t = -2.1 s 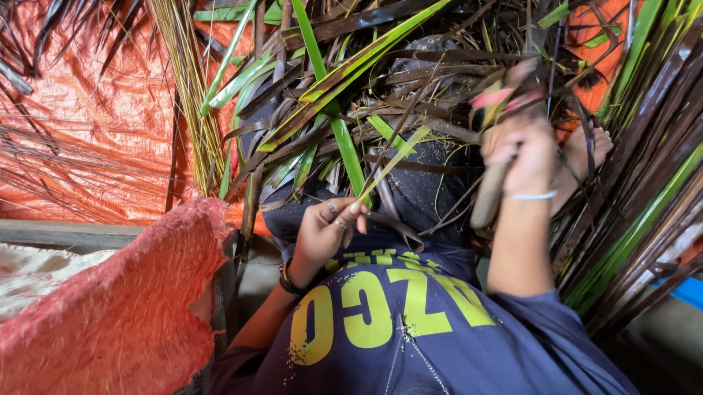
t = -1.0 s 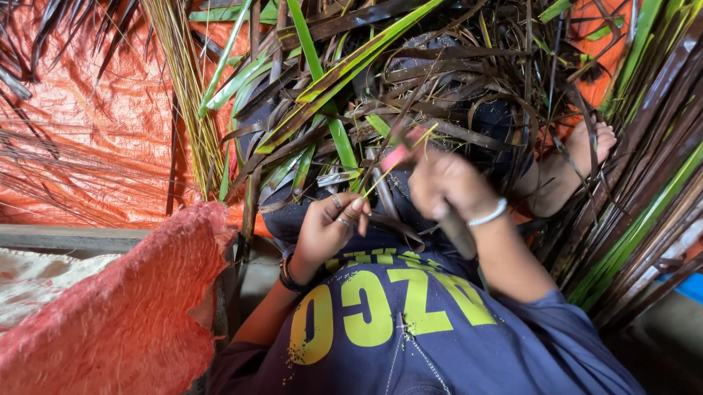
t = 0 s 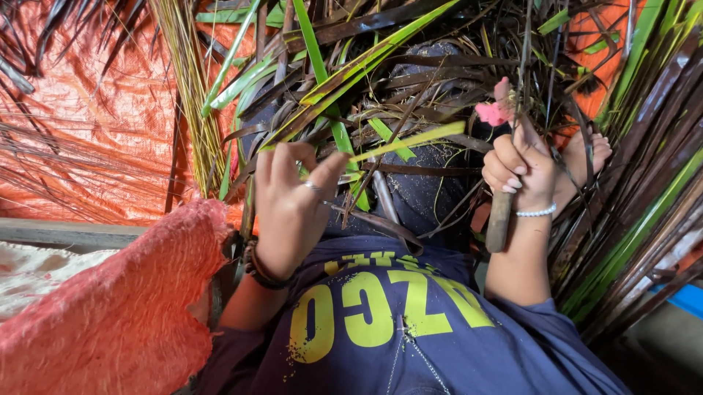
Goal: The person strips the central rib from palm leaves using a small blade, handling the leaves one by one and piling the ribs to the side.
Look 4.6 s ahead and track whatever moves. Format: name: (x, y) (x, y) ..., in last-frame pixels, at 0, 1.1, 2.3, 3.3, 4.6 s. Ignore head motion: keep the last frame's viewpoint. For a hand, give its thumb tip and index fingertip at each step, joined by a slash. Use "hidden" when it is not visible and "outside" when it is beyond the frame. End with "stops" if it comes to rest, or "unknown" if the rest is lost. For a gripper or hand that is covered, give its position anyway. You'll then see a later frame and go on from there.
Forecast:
curved knife with wooden handle: (516, 123) (458, 123) (437, 140) (389, 199) (422, 155)
thin yellow palm rib: (401, 144) (456, 102) (450, 113) (403, 157) (400, 130)
left hand: (336, 166)/(344, 159) (366, 190)/(374, 190) (352, 210)/(362, 206) (356, 193)/(362, 207) (358, 197)/(368, 214)
right hand: (516, 132)/(501, 93) (460, 141)/(441, 126) (448, 159)/(437, 152) (408, 196)/(390, 191) (437, 171)/(414, 151)

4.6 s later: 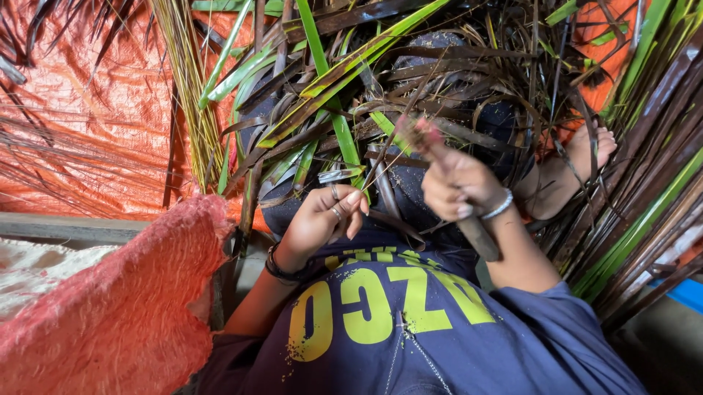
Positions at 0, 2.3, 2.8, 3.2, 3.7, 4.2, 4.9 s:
curved knife with wooden handle: (423, 151) (565, 110) (546, 103) (490, 107) (379, 145) (377, 176) (372, 184)
thin yellow palm rib: (401, 126) (172, 27) hidden hidden hidden hidden hidden
long green palm leaf: (376, 44) (376, 44) (420, 6) outside outside (504, 53) (531, 107)
left hand: (357, 194)/(367, 212) (195, 60)/(189, 40) (307, 72)/(315, 71) (317, 70)/(325, 69) (340, 131)/(352, 134) (371, 176)/(368, 188) (368, 188)/(366, 208)
right hand: (438, 169)/(414, 147) (564, 121)/(575, 149) (543, 121)/(549, 95) (490, 127)/(489, 83) (394, 159)/(379, 116) (392, 178)/(383, 196) (395, 195)/(376, 209)

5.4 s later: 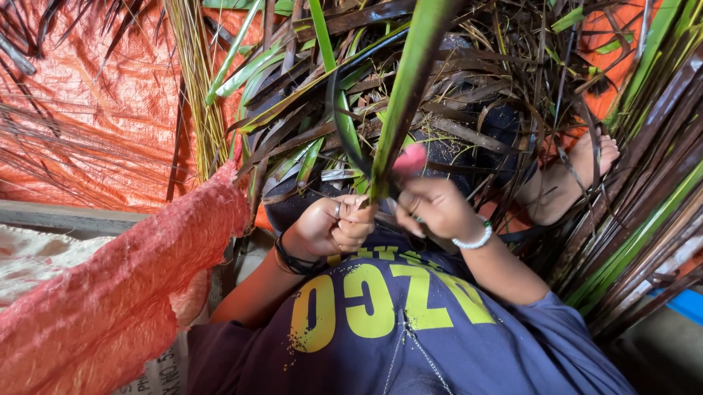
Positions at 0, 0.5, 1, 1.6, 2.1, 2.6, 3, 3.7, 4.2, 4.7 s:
curved knife with wooden handle: (376, 181) (413, 137) (390, 162) (460, 112) (629, 40) (615, 85) (468, 89) (517, 131) (388, 176) (396, 160)
long green palm leaf: (412, 77) (445, 85) (436, 89) (430, 109) (447, 109) (346, 82) (436, 117) (376, 78) (478, 85) (513, 84)
left hand: (362, 213)/(350, 219) (349, 175)/(354, 154) (356, 171)/(369, 149) (307, 192)/(318, 175) (255, 205)/(265, 190) (312, 183)/(301, 153) (369, 163)/(380, 140) (377, 175)/(384, 166) (365, 157)/(372, 130) (368, 155)/(374, 132)
right hand: (399, 195)/(402, 220) (427, 154)/(415, 129) (403, 173)/(387, 145) (469, 121)/(452, 111) (614, 58)/(634, 46) (641, 59)/(625, 68) (445, 97)/(460, 66) (523, 140)/(522, 125) (400, 182)/(384, 146) (404, 164)/(388, 137)

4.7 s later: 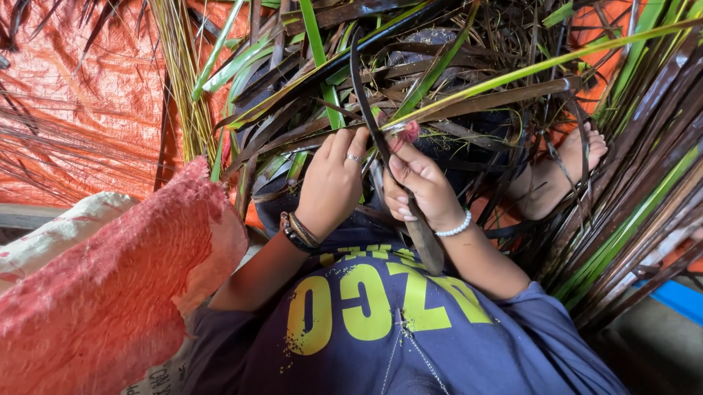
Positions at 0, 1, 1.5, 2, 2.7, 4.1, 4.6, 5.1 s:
curved knife with wooden handle: (387, 156) (373, 166) (459, 113) (398, 146) (478, 111) (651, 106) (417, 134) (480, 102)
long green palm leaf: (505, 79) (479, 77) (421, 133) (437, 102) (418, 134) (413, 124) (460, 104) (438, 111)
left hand: (359, 151)/(365, 126) (341, 175)/(353, 152) (304, 207)/(316, 190) (389, 179)/(390, 152) (313, 193)/(321, 185) (223, 185)/(230, 181) (387, 175)/(394, 172) (339, 172)/(348, 162)
right hand: (395, 160)/(379, 132) (388, 176)/(370, 147) (463, 133)/(446, 127) (413, 167)/(398, 158) (481, 119)/(468, 111) (644, 96)/(667, 80) (432, 158)/(419, 128) (479, 123)/(466, 100)

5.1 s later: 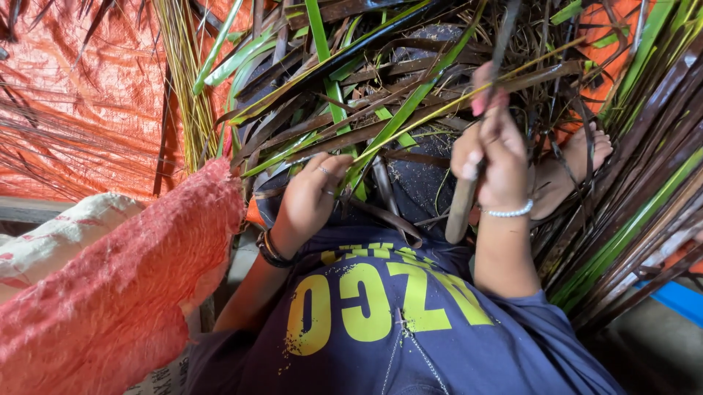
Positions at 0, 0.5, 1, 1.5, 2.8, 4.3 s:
curved knife with wooden handle: (488, 101) (392, 154) (381, 160) (380, 168) (463, 128) (411, 166)
long green palm leaf: (445, 110) (453, 99) (458, 103) (457, 112) (428, 133) (435, 110)
left hand: (343, 171)/(352, 160) (366, 171)/(366, 154) (365, 163)/(367, 149) (369, 170)/(361, 201) (336, 199)/(348, 186) (350, 198)/(361, 188)
right hand: (486, 122)/(473, 99) (407, 167)/(388, 144) (395, 176)/(375, 151) (398, 183)/(382, 166) (460, 143)/(449, 134) (417, 180)/(402, 158)

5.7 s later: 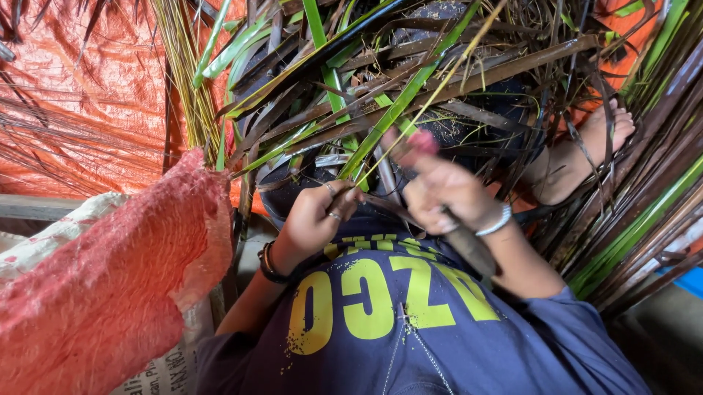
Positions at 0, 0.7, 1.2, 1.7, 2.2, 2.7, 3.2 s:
curved knife with wooden handle: (409, 170) (399, 156) (401, 163) (392, 167) (532, 101) (386, 175) (384, 181)
long green palm leaf: (437, 93) (450, 89) (457, 97) (463, 114) (458, 126) (462, 99) (461, 100)
left hand: (353, 196)/(360, 198) (359, 185)/(363, 171) (351, 186)/(357, 174) (357, 187)/(362, 175) (339, 212)/(350, 206) (359, 196)/(367, 191) (356, 199)/(368, 207)
right hand: (421, 187)/(398, 155) (415, 172)/(394, 137) (419, 173)/(403, 150) (414, 179)/(394, 161) (532, 110)/(534, 75) (410, 187)/(390, 175) (404, 193)/(390, 194)

